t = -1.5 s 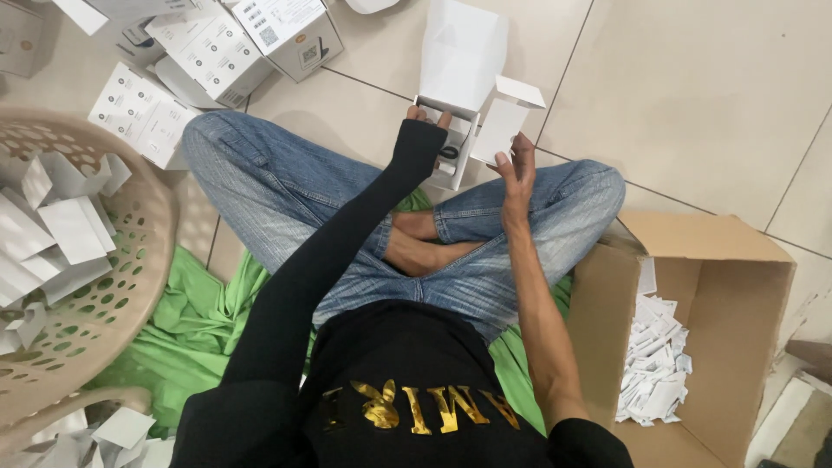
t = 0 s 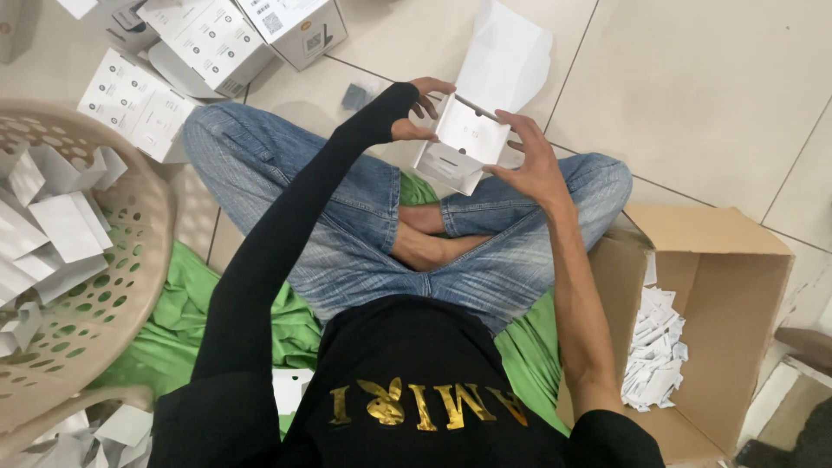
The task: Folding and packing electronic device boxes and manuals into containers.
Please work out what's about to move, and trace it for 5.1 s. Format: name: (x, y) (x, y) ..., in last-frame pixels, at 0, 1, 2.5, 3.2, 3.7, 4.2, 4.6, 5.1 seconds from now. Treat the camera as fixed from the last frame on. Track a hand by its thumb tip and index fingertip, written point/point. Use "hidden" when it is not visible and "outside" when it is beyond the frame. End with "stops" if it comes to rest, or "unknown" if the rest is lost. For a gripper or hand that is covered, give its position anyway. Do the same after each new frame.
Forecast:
white device box: (459, 146) (479, 132) (530, 140) outside stops
coiled black cable: hidden (369, 106) (369, 106) (358, 93) (460, 142) (532, 164) (696, 157) (745, 205)
small plastic bag with dark part: (358, 96) (358, 96) (358, 96) (399, 131) (434, 160) hidden hidden hidden
left hand: (438, 143)/(455, 86) (452, 124)/(445, 51) (470, 174)/(464, 93) (350, 118)/(353, 78) (436, 152)/(432, 95) (409, 151)/(406, 118) (408, 160)/(406, 130) (328, 61)/(310, 3)
right hand: (484, 172)/(496, 112) (498, 137)/(544, 102) (512, 165)/(527, 102) (449, 146)/(443, 125) (449, 151)/(443, 126) (522, 172)/(517, 149) (690, 162)/(691, 144) (469, 59)/(469, 27)

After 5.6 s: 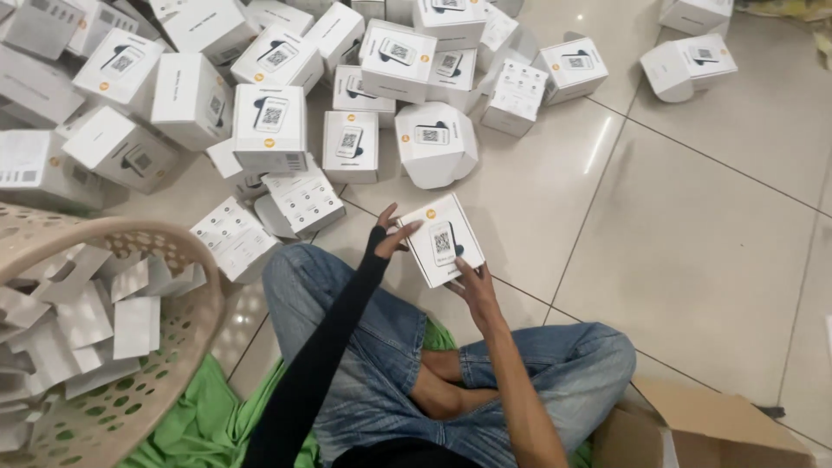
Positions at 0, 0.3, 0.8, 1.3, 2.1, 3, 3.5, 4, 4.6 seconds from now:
white device box: (442, 241) (482, 267) (480, 274) (485, 292) (475, 306) (534, 344) stops
bunch of white paper manuals: hidden hidden hidden hidden hidden (641, 432) outside outside (637, 400)
left hand: (415, 224)/(393, 204) (460, 275)/(456, 267) (445, 267)/(439, 256) (451, 302)/(443, 283) (470, 257)/(451, 236) (654, 415)/(691, 398) outside/(703, 419) (672, 454)/(674, 433) (651, 398)/(644, 386)
right hand: (459, 262)/(462, 251) (489, 294)/(493, 288) (496, 316)/(512, 304) (506, 276)/(515, 249) (500, 337)/(512, 309) (653, 455)/(654, 439) outside outside outside

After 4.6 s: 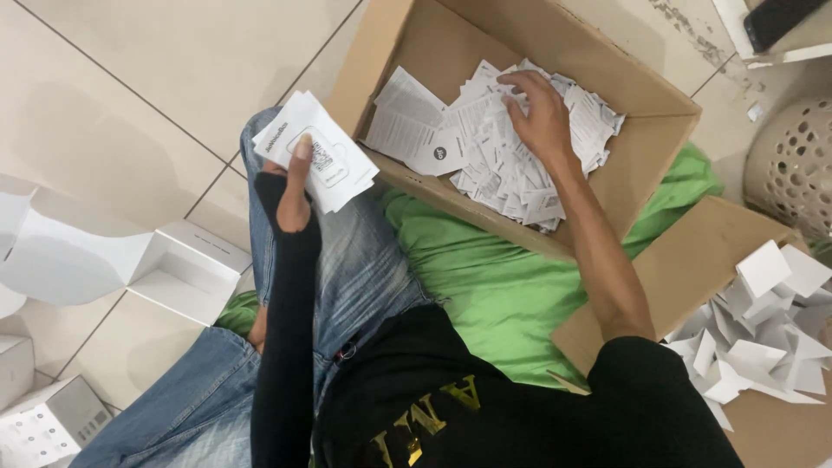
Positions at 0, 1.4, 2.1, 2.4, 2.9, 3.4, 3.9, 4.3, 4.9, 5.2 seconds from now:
bunch of white paper manuals: (316, 151) (273, 213) (225, 242) (225, 242) (225, 242) (225, 242) hidden hidden hidden hidden
white slotted cardboard insert: hidden hidden hidden hidden outside (255, 382) (212, 225) (213, 214) (214, 201) (215, 195)
white slotted cardboard insert: hidden hidden hidden hidden outside (217, 457) stops
left hand: (302, 147)/(308, 129) (270, 216)/(256, 203) (181, 328)/(131, 323) outside outside outside/(172, 431) (137, 286)/(99, 269) (142, 256)/(127, 248) (128, 390)/(96, 388) outside
right hand: (508, 98)/(503, 81) (300, 244)/(287, 189) (133, 358)/(101, 346) outside outside outside (146, 256)/(117, 249) (137, 223)/(124, 226) (87, 355)/(69, 355) outside

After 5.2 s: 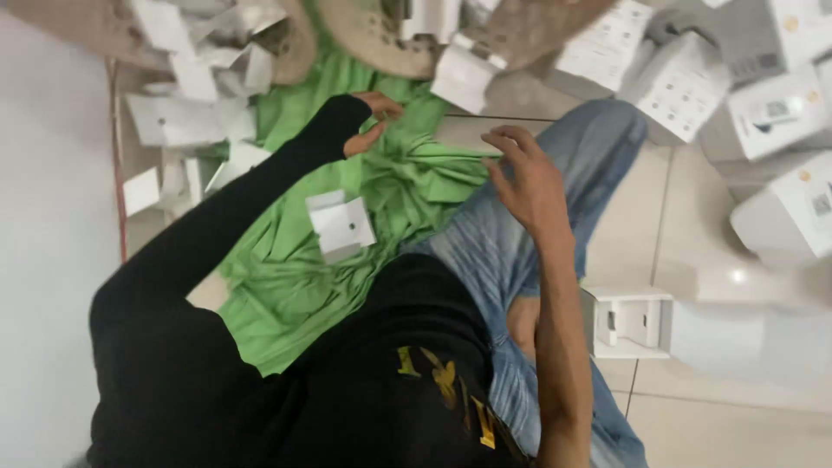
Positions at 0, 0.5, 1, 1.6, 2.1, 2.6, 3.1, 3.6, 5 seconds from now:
white device box: (627, 324) (627, 324) (627, 324) (627, 324) (627, 324) (662, 316) (734, 345) (724, 346) outside
white cardboard insert with hole: (341, 226) (383, 222) (581, 228) (635, 334) (669, 321) (685, 327) hidden hidden hidden
left hand: (379, 127)/(396, 111) (349, 210)/(354, 189) (625, 196)/(659, 185) (650, 324)/(699, 319) (668, 304)/(718, 304) (700, 314)/(747, 287) (753, 326)/(785, 303) (698, 325)/(766, 321) (801, 438)/outside
right hand: (487, 163)/(487, 137) (374, 211)/(373, 182) (596, 292)/(618, 239) (651, 382)/(710, 375) (672, 355)/(730, 355) (730, 341)/(755, 357) (769, 374)/(808, 381) (707, 370)/(785, 391) (819, 455)/outside

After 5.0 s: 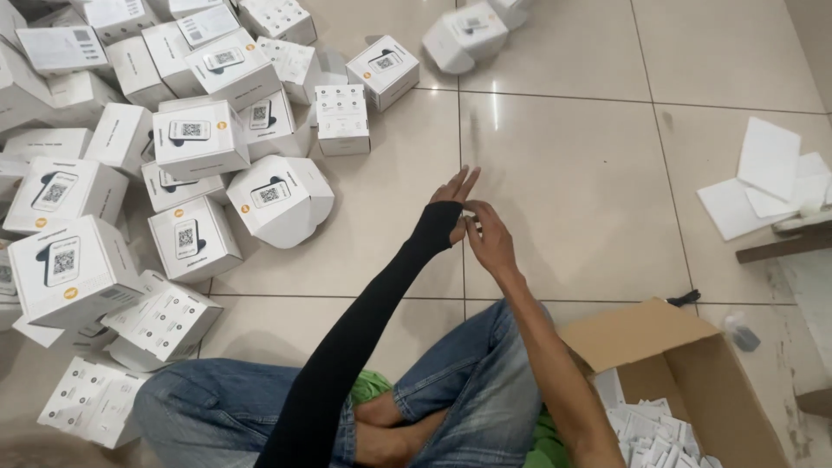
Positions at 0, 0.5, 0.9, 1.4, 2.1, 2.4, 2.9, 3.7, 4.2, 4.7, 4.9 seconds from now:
white device box with rounded flaps: (279, 199) (279, 199) (257, 199) (354, 297) (369, 327) stops
bunch of white paper manuals: hidden hidden hidden hidden hidden hidden (573, 416) (588, 414) (593, 422) (588, 436) (624, 429)
left hand: (461, 219)/(476, 168) (306, 281)/(284, 236) (253, 268)/(252, 260) (319, 302)/(294, 275) (416, 375)/(413, 334) (541, 412)/(559, 384) (568, 416)/(596, 395) (596, 402)/(596, 386) (603, 409)/(597, 394) (620, 438)/(618, 425) (649, 434)/(648, 412)
right hand: (466, 219)/(463, 203) (363, 253)/(358, 242) (246, 194)/(236, 165) (368, 295)/(395, 263) (466, 379)/(460, 358) (644, 452)/(643, 434) (610, 450)/(634, 419) (625, 432)/(640, 411) (652, 451)/(656, 449) (628, 450)/(625, 434) (650, 419)/(654, 403)

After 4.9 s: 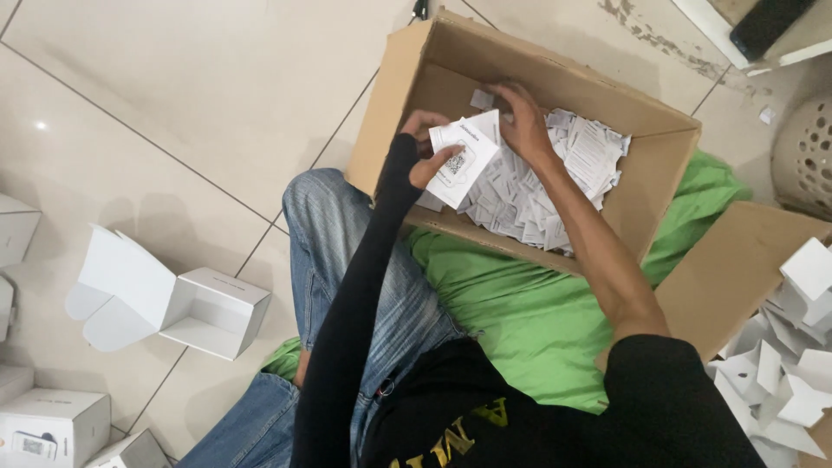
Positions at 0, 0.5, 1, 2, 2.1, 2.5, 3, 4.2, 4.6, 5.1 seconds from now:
bunch of white paper manuals: (462, 156) (355, 196) (248, 254) (210, 284) (195, 290) (195, 290) (195, 290) (195, 290) (195, 290) hidden
small white packet: (482, 99) (388, 198) (253, 266) (190, 279) (178, 296) hidden hidden hidden hidden hidden
white slotted cardboard insert: hidden hidden hidden hidden hidden hidden hidden outside (157, 398) (139, 309)
left hand: (464, 150)/(451, 129) (341, 209)/(329, 192) (251, 273)/(255, 261) (201, 286)/(180, 284) (191, 314)/(166, 310) outside outside outside (131, 402)/(112, 382) (124, 320)/(106, 313)
right hand: (484, 117)/(480, 97) (398, 192)/(385, 181) (259, 269)/(250, 259) (178, 291)/(168, 279) (164, 307)/(146, 292) outside outside (220, 462)/(219, 454) (152, 385)/(112, 368) (125, 290)/(97, 284)

